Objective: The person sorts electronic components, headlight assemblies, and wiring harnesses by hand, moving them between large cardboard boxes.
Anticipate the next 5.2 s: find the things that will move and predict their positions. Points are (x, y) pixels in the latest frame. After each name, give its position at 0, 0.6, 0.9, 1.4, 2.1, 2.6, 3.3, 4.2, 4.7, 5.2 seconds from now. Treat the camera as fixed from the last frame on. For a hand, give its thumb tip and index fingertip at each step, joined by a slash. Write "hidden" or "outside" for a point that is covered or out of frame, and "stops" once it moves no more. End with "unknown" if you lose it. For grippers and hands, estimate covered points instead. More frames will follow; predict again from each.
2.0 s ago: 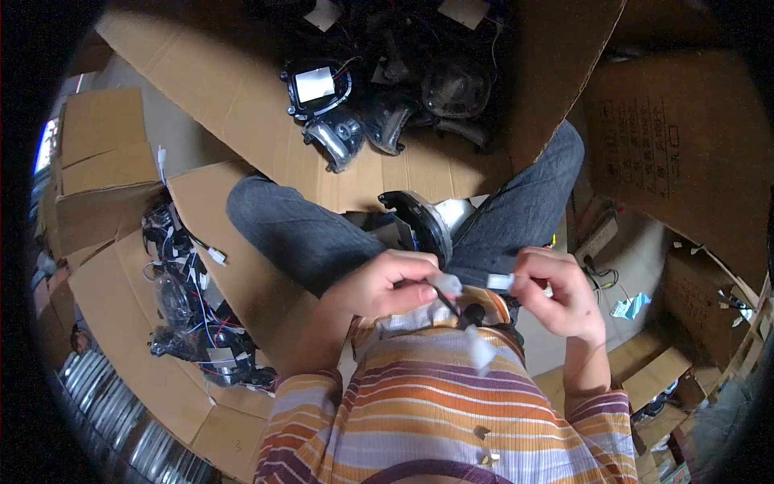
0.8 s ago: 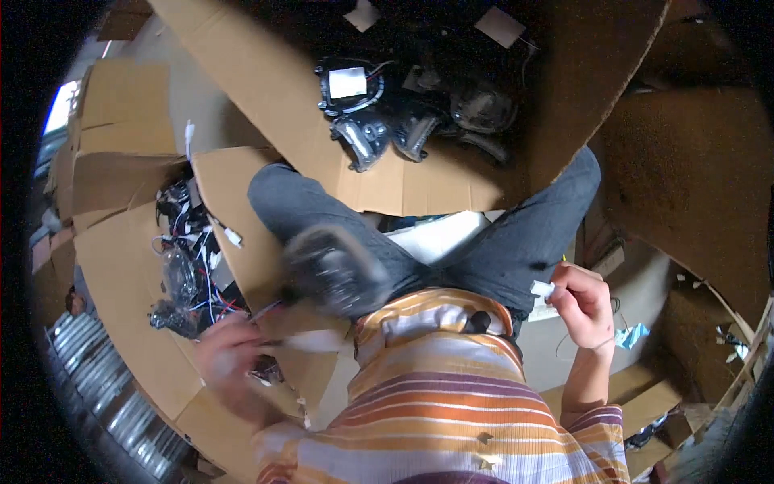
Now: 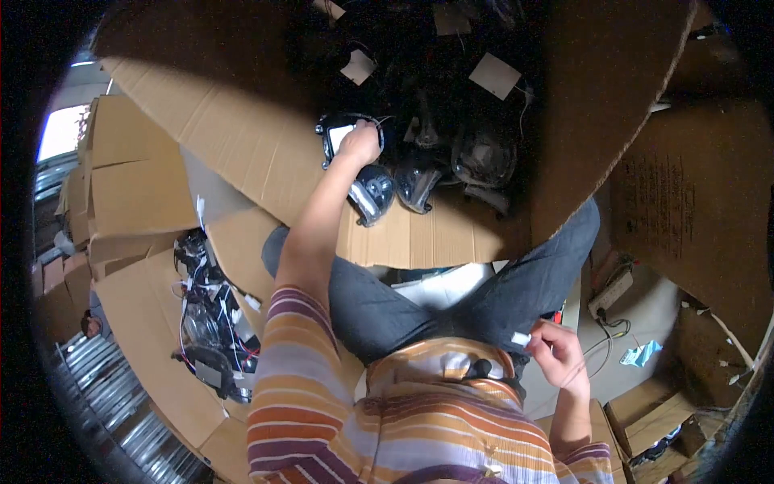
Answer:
white test plug with wires: (521, 340) (496, 328) (483, 347) (475, 362) (470, 349) (463, 340) (500, 354) (497, 370) (493, 376) (498, 368)
black headlight assembly with wires: (348, 140) (361, 179) (401, 231) (410, 294) (421, 297) (418, 295) (421, 304) (437, 306) (441, 307) (430, 316)
left hand: (373, 141)/(370, 129) (353, 174)/(349, 169) (380, 235)/(390, 238) (409, 295)/(426, 268) (428, 329)/(452, 301) (429, 321)/(447, 301) (417, 337)/(427, 327) (422, 341)/(422, 348) (425, 346)/(426, 352) (391, 358)/(392, 361)
right hand: (532, 343)/(531, 349) (508, 330)/(508, 334) (496, 350)/(498, 352) (489, 365)/(491, 366) (482, 354)/(480, 358) (474, 347)/(473, 351) (515, 361)/(514, 355) (512, 373)/(515, 366) (513, 378)/(518, 373) (516, 371)/(521, 368)

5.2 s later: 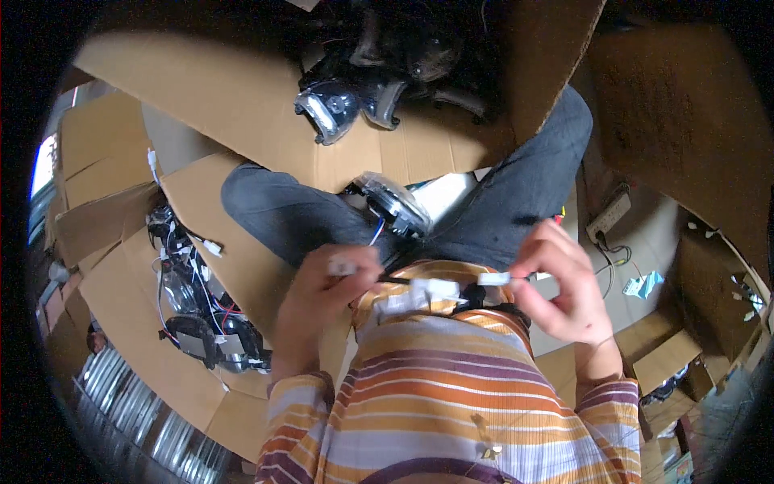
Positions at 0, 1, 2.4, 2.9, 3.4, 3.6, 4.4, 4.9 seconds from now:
white test plug with wires: (493, 280) hidden (513, 271) (486, 288) (475, 291) (472, 282) (515, 279) (513, 268)
black headlight assembly with wires: (433, 56) (463, 47) (396, 164) (417, 225) (409, 213) (419, 217) (402, 191) (407, 209)
left hand: (357, 279)/(360, 283) (478, 65)/(471, 53) (432, 195)/(449, 171) (434, 310)/(451, 310) (437, 316)/(428, 312) (445, 306)/(441, 311) (422, 250)/(434, 240) (415, 291)/(431, 273)
right hand: (517, 282)/(524, 276) (672, 419)/(665, 430) (524, 276)/(522, 266) (505, 290)/(501, 279) (497, 294)/(501, 288) (496, 284)/(499, 278) (532, 280)/(536, 277) (531, 272)/(537, 268)

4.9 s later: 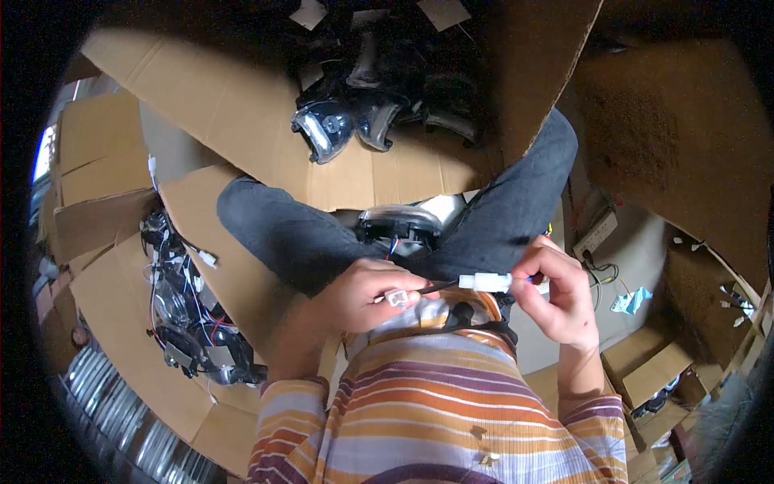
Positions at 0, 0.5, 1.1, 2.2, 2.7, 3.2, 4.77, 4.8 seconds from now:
white test plug with wires: (498, 283) (493, 269) (496, 261) (507, 252) (520, 239) (517, 235) (468, 276) (468, 274)
black headlight assembly with wires: (399, 227) (155, 355) (105, 420) hidden hidden hidden hidden hidden
black headlight assembly with wires: (443, 16) (443, 16) (443, 16) (443, 16) (443, 23) (435, 44) (375, 211) (377, 212)
left hand: (406, 305)/(420, 289) (148, 404)/(125, 389) unknown
right hand: (516, 287)/(522, 283) (508, 273)/(513, 271) (504, 259)/(509, 264) (521, 257)/(521, 256) (536, 243)/(533, 245) (531, 240)/(531, 239) (488, 281)/(489, 277) (488, 281)/(488, 277)

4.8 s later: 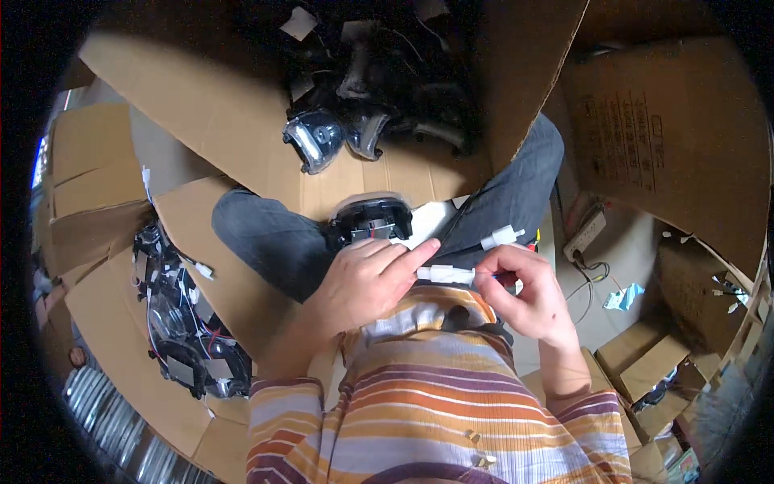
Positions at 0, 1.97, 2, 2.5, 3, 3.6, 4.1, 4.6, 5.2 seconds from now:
white test plug with wires: (462, 277) (471, 282) (472, 282) (474, 281) (470, 282) (470, 281) (470, 281) (470, 285) (475, 261)
black headlight assembly with wires: (371, 221) (128, 372) (144, 372) hidden hidden hidden hidden hidden hidden
left hand: (409, 274)/(434, 243) (162, 392)/(160, 372) (201, 377)/(211, 347) outside (272, 480)/outside outside outside unknown
right hand: (481, 282)/(482, 279) (487, 280)/(488, 279) (488, 282)/(489, 281) (488, 280)/(489, 282) (484, 282)/(486, 283) (484, 282)/(486, 282) (486, 282)/(485, 281) (483, 286)/(485, 282) (493, 263)/(492, 262)

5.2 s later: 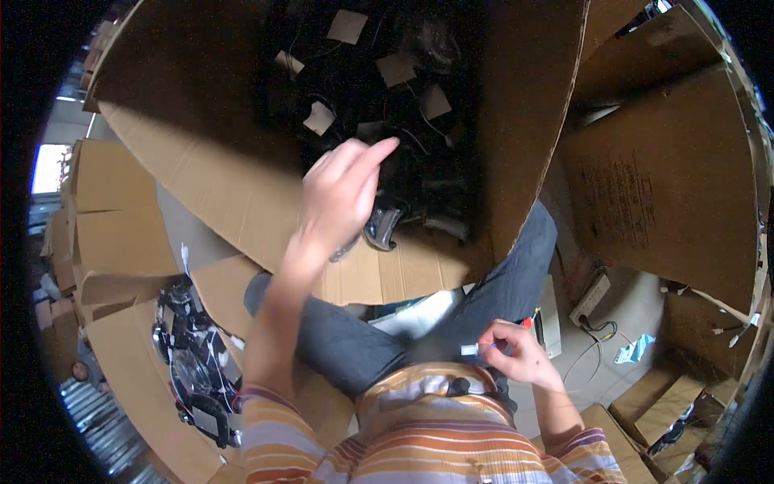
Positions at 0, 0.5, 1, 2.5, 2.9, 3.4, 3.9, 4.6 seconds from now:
white test plug with wires: (469, 350) (485, 326) (483, 327) (446, 364) (479, 370) (481, 379) (470, 371) (478, 361)
black headlight assembly with wires: (395, 71) (387, 77) (370, 98) (398, 325) (395, 328) (397, 331) (396, 332) (168, 420)
left hand: (378, 167)/(390, 148) (393, 104)/(405, 96) (370, 133)/(375, 124) (417, 375)/(424, 371) (407, 368)/(421, 360) (401, 367)/(405, 366) (405, 377)/(407, 378) (165, 452)/(151, 441)
right hand: (485, 351)/(484, 349) (497, 328)/(496, 326) (496, 329)/(495, 327) (462, 369)/(465, 364) (492, 368)/(493, 367) (498, 376)/(497, 375) (486, 372)/(490, 370) (494, 361)/(495, 359)

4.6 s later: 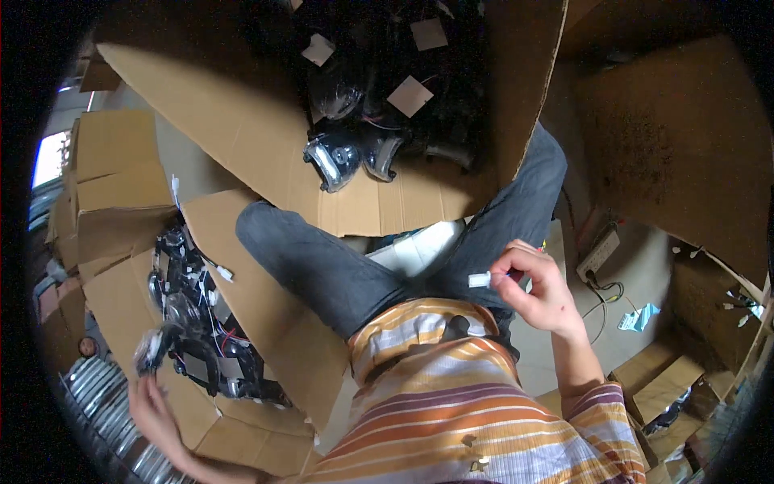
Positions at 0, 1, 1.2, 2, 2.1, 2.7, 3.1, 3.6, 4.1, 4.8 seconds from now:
white test plug with wires: (479, 281) (480, 262) (462, 275) (449, 296) (452, 299) (439, 320) (435, 296) (481, 288) (483, 310) (492, 310)
black headlight assembly with wires: (449, 126) (430, 129) (422, 189) (401, 248) (396, 249) (406, 257) (399, 245) (406, 243) (393, 231) (406, 239)
left hand: (149, 384)/(137, 374) (411, 123)/(408, 127) (395, 167)/(410, 170) (407, 308)/(429, 304) (401, 318)/(417, 320) (403, 349)/(397, 346) (416, 319)/(413, 333) (402, 277)/(426, 278) (408, 292)/(410, 293) (405, 307)/(408, 307)
right hand: (497, 282)/(498, 280) (496, 267)/(493, 262) (480, 277)/(477, 275) (465, 296)/(461, 294) (468, 297)/(464, 295) (457, 322)/(459, 317) (452, 297)/(451, 296) (497, 288)/(495, 290) (502, 303)/(501, 304) (505, 313)/(506, 312)

